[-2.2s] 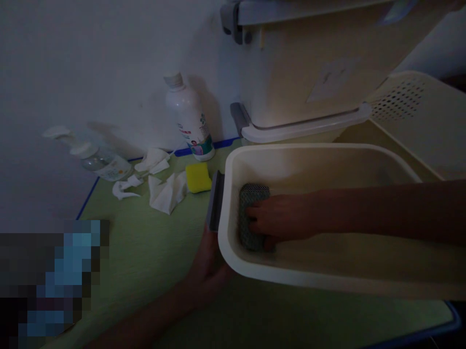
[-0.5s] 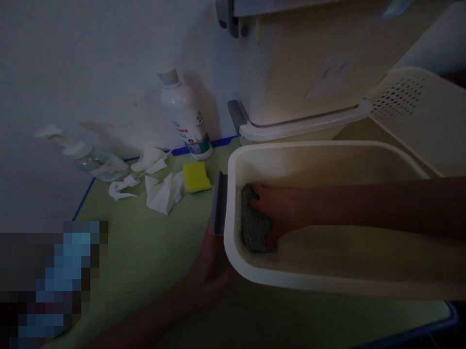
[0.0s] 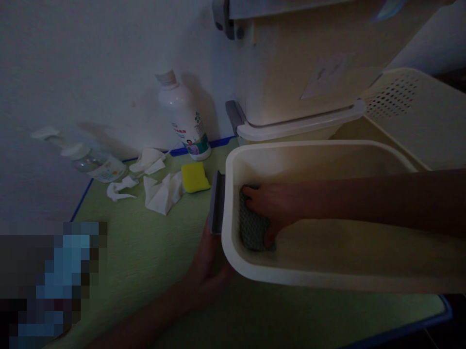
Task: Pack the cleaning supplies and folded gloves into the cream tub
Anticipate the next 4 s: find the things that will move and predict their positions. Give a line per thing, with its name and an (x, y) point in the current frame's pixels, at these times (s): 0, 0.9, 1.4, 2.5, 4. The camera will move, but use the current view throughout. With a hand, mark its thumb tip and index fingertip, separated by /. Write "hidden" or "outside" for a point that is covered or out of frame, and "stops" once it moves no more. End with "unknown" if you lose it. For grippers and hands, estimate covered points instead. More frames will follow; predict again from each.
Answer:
left hand: (234, 259)/(224, 214) (234, 256)/(221, 215) (233, 258)/(230, 220) (235, 248)/(217, 205) (170, 182)/(157, 161)
right hand: (266, 248)/(254, 209) (306, 216)/(272, 229) (305, 215)/(269, 223) (301, 210)/(294, 217) (185, 255)/(181, 253)

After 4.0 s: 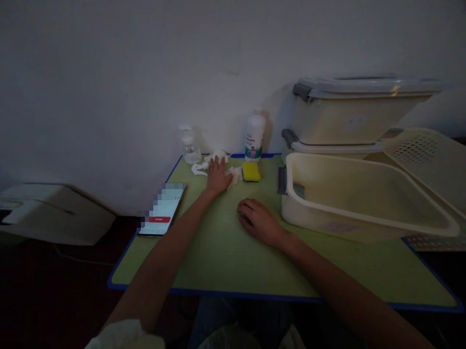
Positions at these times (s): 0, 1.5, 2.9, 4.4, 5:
thin white crumpled glove: (218, 155) (218, 155) (219, 156) (220, 144) (218, 152)
thin white crumpled glove: (234, 174) (234, 174) (234, 174) (226, 164) (232, 171)
left hand: (229, 173)/(225, 158) (229, 174)/(222, 163) (227, 174)/(228, 165) (220, 134)/(218, 133) (213, 138)/(222, 145)

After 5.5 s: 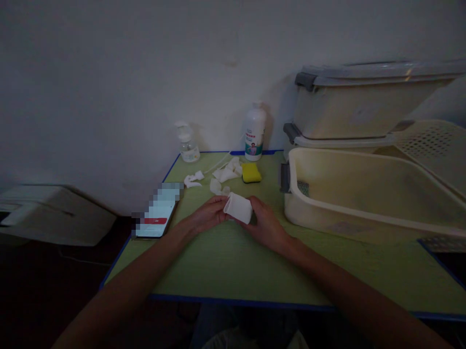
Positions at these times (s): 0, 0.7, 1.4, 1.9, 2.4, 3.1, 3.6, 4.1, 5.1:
white disinfectant bottle with teal label: (255, 132) (255, 132) (255, 132) (255, 132) (255, 133) (260, 134) (252, 122) (236, 187) (232, 214)
thin white crumpled glove: (238, 207) (224, 200) (229, 200) stops
thin white crumpled glove: (226, 174) (226, 174) (243, 179) (236, 167) (250, 180) (250, 180) (250, 180) (250, 180) hidden
right hand: (240, 220)/(239, 208) (246, 217)/(238, 214) (241, 227)/(236, 223) stops

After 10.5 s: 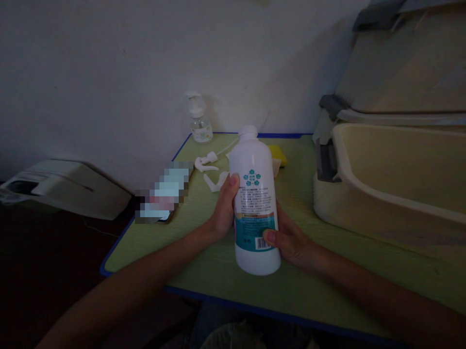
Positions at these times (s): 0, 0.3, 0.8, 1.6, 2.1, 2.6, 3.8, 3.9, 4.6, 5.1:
white disinfectant bottle with teal label: (254, 202) (254, 202) (255, 201) (253, 199) (252, 196) (258, 193) (263, 206) (264, 207) (262, 211) (262, 212)
left hand: (242, 168)/(253, 179) (243, 169)/(254, 179) (243, 169)/(253, 176) (240, 165)/(251, 176) (237, 166)/(246, 172) (231, 166)/(251, 165) (243, 185)/(249, 159) (243, 187)/(251, 160) (255, 176)/(261, 163) (255, 177)/(260, 166)
right hand: (264, 231)/(250, 195) (264, 231)/(249, 194) (265, 233)/(250, 194) (260, 226)/(252, 193) (259, 229)/(264, 178) (262, 216)/(263, 182) (269, 209)/(261, 192) (265, 216)/(261, 194) (264, 226)/(259, 198) (263, 226)/(260, 197)

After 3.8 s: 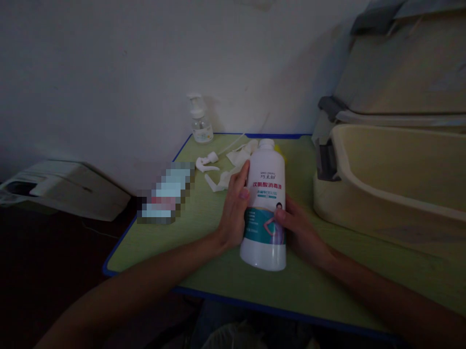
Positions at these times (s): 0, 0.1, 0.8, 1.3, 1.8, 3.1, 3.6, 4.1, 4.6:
left hand: (245, 184)/(251, 159) (246, 186)/(253, 160) (257, 176)/(262, 163) (257, 177)/(261, 166) (258, 177)/(260, 170) (261, 177)/(263, 168) (259, 177)/(261, 171) (256, 177)/(256, 172) (249, 176)/(249, 168)
right hand: (270, 208)/(262, 191) (267, 214)/(262, 193) (266, 225)/(261, 197) (265, 224)/(261, 197) (265, 225)/(261, 197) (267, 227)/(262, 196) (265, 225)/(262, 197) stops

